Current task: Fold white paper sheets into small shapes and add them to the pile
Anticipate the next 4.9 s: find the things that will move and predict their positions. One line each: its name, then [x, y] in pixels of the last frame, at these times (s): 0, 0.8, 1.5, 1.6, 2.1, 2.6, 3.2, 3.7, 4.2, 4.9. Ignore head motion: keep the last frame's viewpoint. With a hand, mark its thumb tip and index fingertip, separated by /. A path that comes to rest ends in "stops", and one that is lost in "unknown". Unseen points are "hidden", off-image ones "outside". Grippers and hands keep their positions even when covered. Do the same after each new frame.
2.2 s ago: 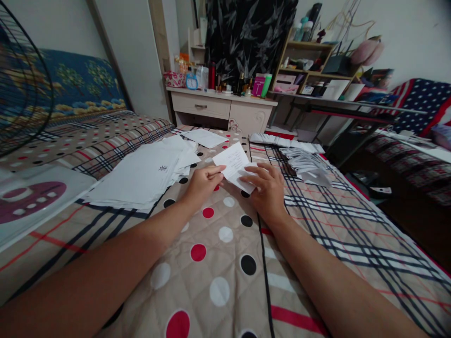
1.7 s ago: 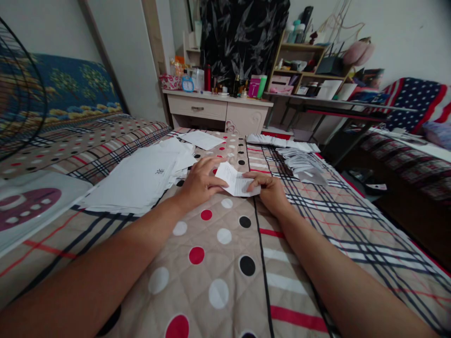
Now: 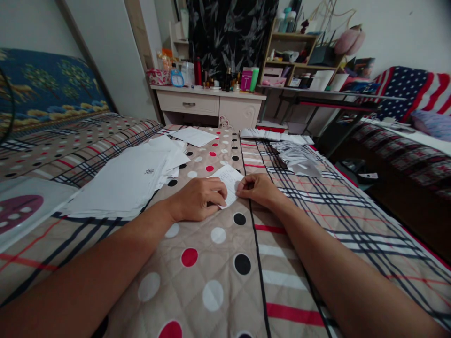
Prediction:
left hand: [220, 204]/[225, 210] [224, 200]/[223, 201] [219, 190]/[210, 193] [219, 191]/[209, 194] [217, 188]/[210, 193] [218, 189]/[211, 192] [218, 190]/[209, 190] [221, 190]/[220, 191] [234, 195]/[221, 189] [216, 194]/[221, 190]

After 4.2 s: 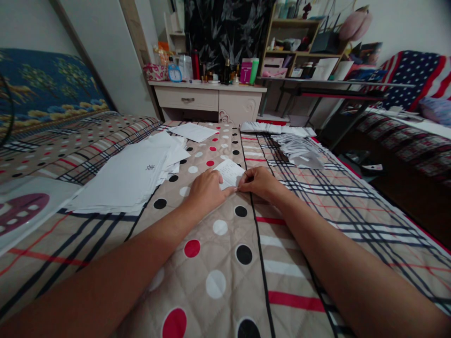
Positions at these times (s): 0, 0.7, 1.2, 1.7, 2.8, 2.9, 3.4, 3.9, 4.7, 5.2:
small folded white printed paper: [229, 173] [228, 175] [233, 170] [227, 172] [226, 181] [226, 181] [223, 178] stops
left hand: [235, 189]/[222, 184] [217, 188]/[222, 184] [210, 190]/[221, 184] [199, 192]/[222, 185] [218, 190]/[220, 185] [217, 191]/[220, 188] [215, 202]/[225, 199] [217, 203]/[224, 203] [217, 202]/[221, 203] [222, 202]/[224, 204]
right hand: [240, 188]/[241, 189] [240, 188]/[241, 189] [217, 200]/[210, 187] [239, 187]/[236, 189] [240, 198]/[231, 198] [240, 196]/[232, 197] [233, 183]/[238, 186] [231, 180]/[235, 181] stops

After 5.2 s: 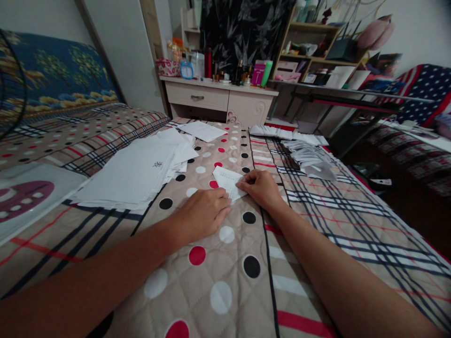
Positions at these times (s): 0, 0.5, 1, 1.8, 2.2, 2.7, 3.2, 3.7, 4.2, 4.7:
small folded white printed paper: [230, 182] [228, 181] [231, 182] [236, 180] [242, 167] [237, 164] [230, 178] [233, 182] [236, 166] [233, 175]
left hand: [230, 208]/[231, 209] [230, 208]/[234, 205] [227, 208]/[233, 205] [230, 207]/[231, 209] [228, 185]/[226, 190] [236, 191]/[228, 203] [236, 199]/[230, 198] [214, 170]/[213, 196] [234, 191]/[227, 204] [213, 173]/[205, 188]
right hand: [239, 184]/[243, 186] [240, 180]/[242, 180] [249, 191]/[247, 192] unknown

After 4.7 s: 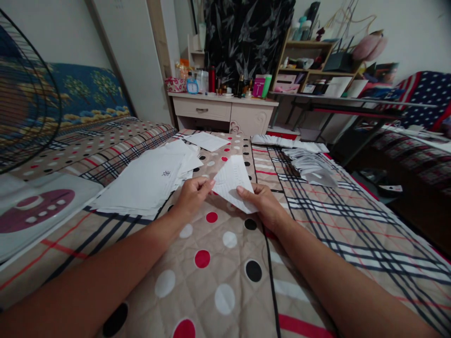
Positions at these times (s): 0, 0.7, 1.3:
small folded white printed paper: [235, 183] [229, 202] [228, 176]
left hand: [216, 181]/[209, 195] [219, 181]/[214, 190] [227, 191]/[224, 191]
right hand: [234, 190]/[233, 191] [234, 192]/[237, 193] [239, 186]/[245, 177]

